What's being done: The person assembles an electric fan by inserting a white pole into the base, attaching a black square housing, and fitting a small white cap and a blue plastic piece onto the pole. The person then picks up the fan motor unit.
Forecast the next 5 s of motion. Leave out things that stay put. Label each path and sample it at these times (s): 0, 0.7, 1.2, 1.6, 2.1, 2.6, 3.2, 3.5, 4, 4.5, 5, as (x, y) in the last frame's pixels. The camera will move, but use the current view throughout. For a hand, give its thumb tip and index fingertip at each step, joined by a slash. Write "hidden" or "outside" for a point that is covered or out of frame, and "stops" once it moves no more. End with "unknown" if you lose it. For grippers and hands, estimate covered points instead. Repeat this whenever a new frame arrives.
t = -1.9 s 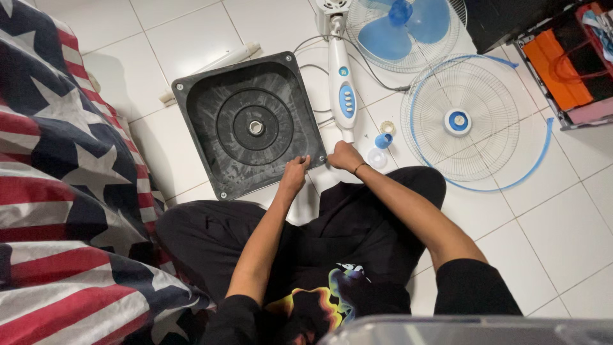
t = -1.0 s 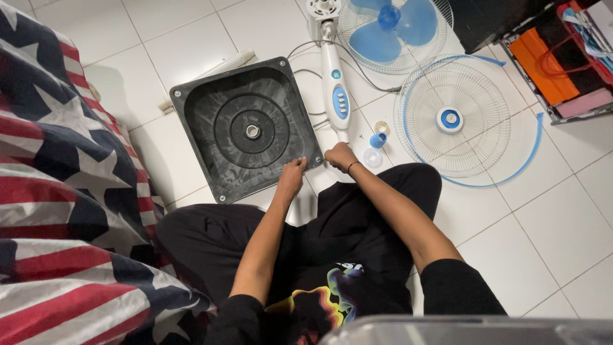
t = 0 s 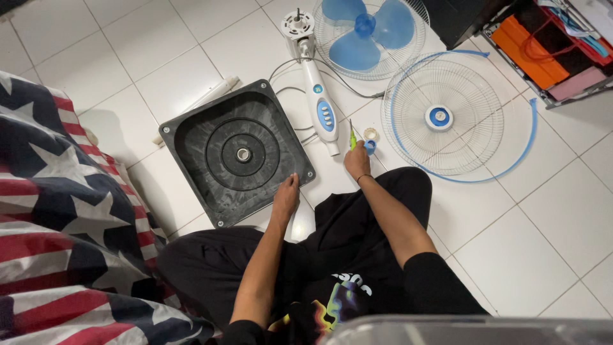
square fan base, white top and black underside: (239, 153) (239, 153) (239, 153) (239, 153) (239, 153) (249, 155) (248, 156) (249, 160) (241, 152) (248, 166) (246, 173)
green-handled screwdriver: (352, 139) (348, 143) (347, 144) (345, 152) stops
left hand: (296, 188)/(295, 173) (294, 189)/(295, 175) (295, 185)/(295, 170) (293, 184)/(294, 168) (288, 182)/(280, 166) (218, 145)/(210, 145) (197, 156)/(176, 157) (195, 162)/(188, 169) (197, 179)/(186, 182) (205, 198)/(194, 196) (192, 207)/(180, 210)
right hand: (349, 151)/(357, 145) (345, 156)/(353, 149) (345, 153)/(352, 149) (338, 153)/(339, 149) (329, 152)/(330, 146) (297, 143)/(299, 135) (287, 137)/(296, 122) (283, 135)/(291, 125) (291, 151)/(296, 146) (298, 159)/(306, 164) (298, 158)/(312, 170)

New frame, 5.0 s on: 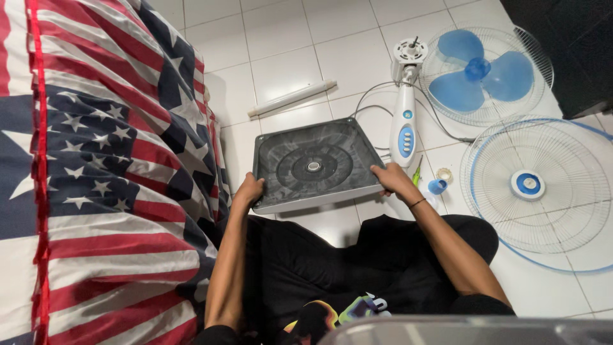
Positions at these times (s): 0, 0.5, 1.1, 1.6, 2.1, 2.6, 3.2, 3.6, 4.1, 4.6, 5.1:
square fan base, white top and black underside: (315, 167) (315, 181) (310, 187) (323, 175) (323, 169) (307, 153) (289, 132) (289, 120) (294, 126) (293, 148) (297, 165)
left hand: (262, 179)/(251, 178) (262, 190)/(254, 189) (251, 196)/(248, 193) (270, 177)/(274, 186) (331, 189)/(309, 169) (304, 159)/(280, 148) (280, 134)/(258, 123) (279, 115)/(258, 110) (286, 111)/(261, 115) (280, 108)/(267, 111) (283, 123)/(274, 129)
right hand: (371, 166)/(379, 181) (373, 173)/(382, 186) (368, 179)/(380, 195) (382, 158)/(392, 175) (380, 146)/(391, 160) (361, 108)/(372, 140) (351, 179)/(354, 160) (359, 165)/(359, 143) (344, 124)/(343, 122) (342, 138)/(347, 145) (328, 167)/(349, 147)

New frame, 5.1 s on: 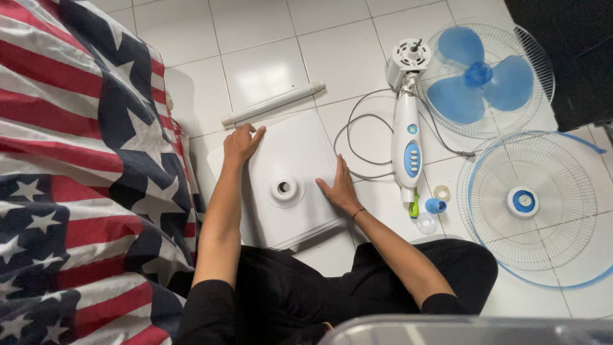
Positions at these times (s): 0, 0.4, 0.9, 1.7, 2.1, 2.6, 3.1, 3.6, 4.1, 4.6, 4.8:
square fan base, white top and black underside: (282, 184) (291, 175) stops
white telescopic pole: (274, 104) (274, 104) (274, 104) (274, 104) (277, 100) (275, 91) (308, 142) (352, 225) (360, 266) (355, 268) (352, 263)
left hand: (263, 128)/(252, 133) (270, 129)/(260, 136) (275, 132)/(261, 133) (254, 108)/(254, 91) (249, 114)/(248, 96) (256, 110)/(246, 104) (276, 148)/(279, 153) (323, 206)/(330, 233) (365, 229)/(352, 211) (357, 230)/(355, 224) (357, 228)/(356, 222)
right hand: (317, 181)/(341, 156) (319, 182)/(332, 156) (319, 180)/(333, 156) (324, 178)/(337, 155) (327, 175)/(341, 153) (327, 174)/(342, 151) (349, 161)/(359, 132) (379, 189)/(371, 156) (363, 223)/(361, 206) (380, 200)/(359, 191) (359, 210)/(342, 190)

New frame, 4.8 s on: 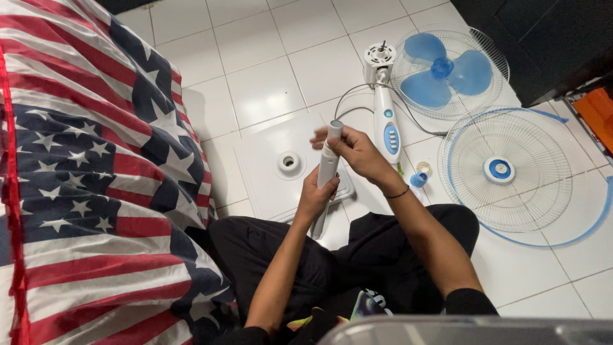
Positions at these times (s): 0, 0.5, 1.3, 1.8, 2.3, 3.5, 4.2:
white telescopic pole: (326, 177) (324, 184) (327, 172) (323, 178) (325, 182) (328, 163) (330, 163)
left hand: (338, 178)/(337, 177) (334, 180)/(335, 179) (322, 168)/(334, 156) (306, 150)/(330, 164) (314, 151)/(332, 172) (312, 170)/(322, 175) (310, 173)/(329, 178)
right hand: (328, 138)/(316, 133) (345, 131)/(320, 128) (326, 135)/(325, 126) (307, 150)/(316, 122) (323, 133)/(315, 129) (367, 111)/(343, 106) (344, 126)/(344, 106)

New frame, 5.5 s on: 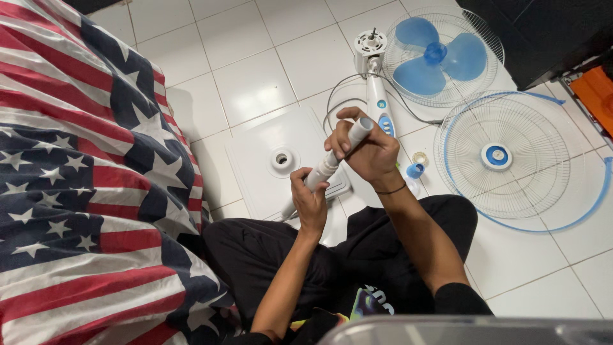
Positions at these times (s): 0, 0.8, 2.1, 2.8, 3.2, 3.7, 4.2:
white telescopic pole: (326, 170) (320, 169) (317, 178) (285, 121) (276, 125) (269, 131) (270, 129)
left hand: (327, 183)/(309, 170) (311, 175)/(322, 168) (301, 166)/(324, 161) (294, 197)/(266, 176) (296, 195)/(268, 175) (298, 194)/(271, 172) (292, 200)/(272, 172)
right hand: (370, 127)/(340, 119) (323, 142)/(324, 128) (313, 154)/(308, 142) (290, 97)/(289, 86) (274, 105)/(274, 95) (258, 115)/(260, 104) (257, 115)/(262, 101)

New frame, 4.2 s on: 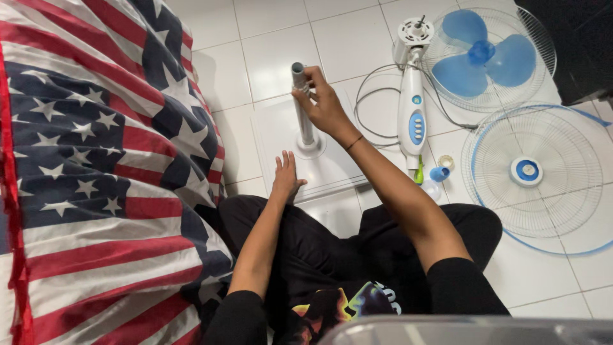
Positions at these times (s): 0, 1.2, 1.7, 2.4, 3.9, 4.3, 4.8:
right hand: (292, 92)/(299, 78) (285, 106)/(312, 96) (286, 120)/(301, 102) (293, 121)/(292, 83) (292, 77)/(296, 94) (306, 67)/(286, 76) (287, 105)/(294, 108)

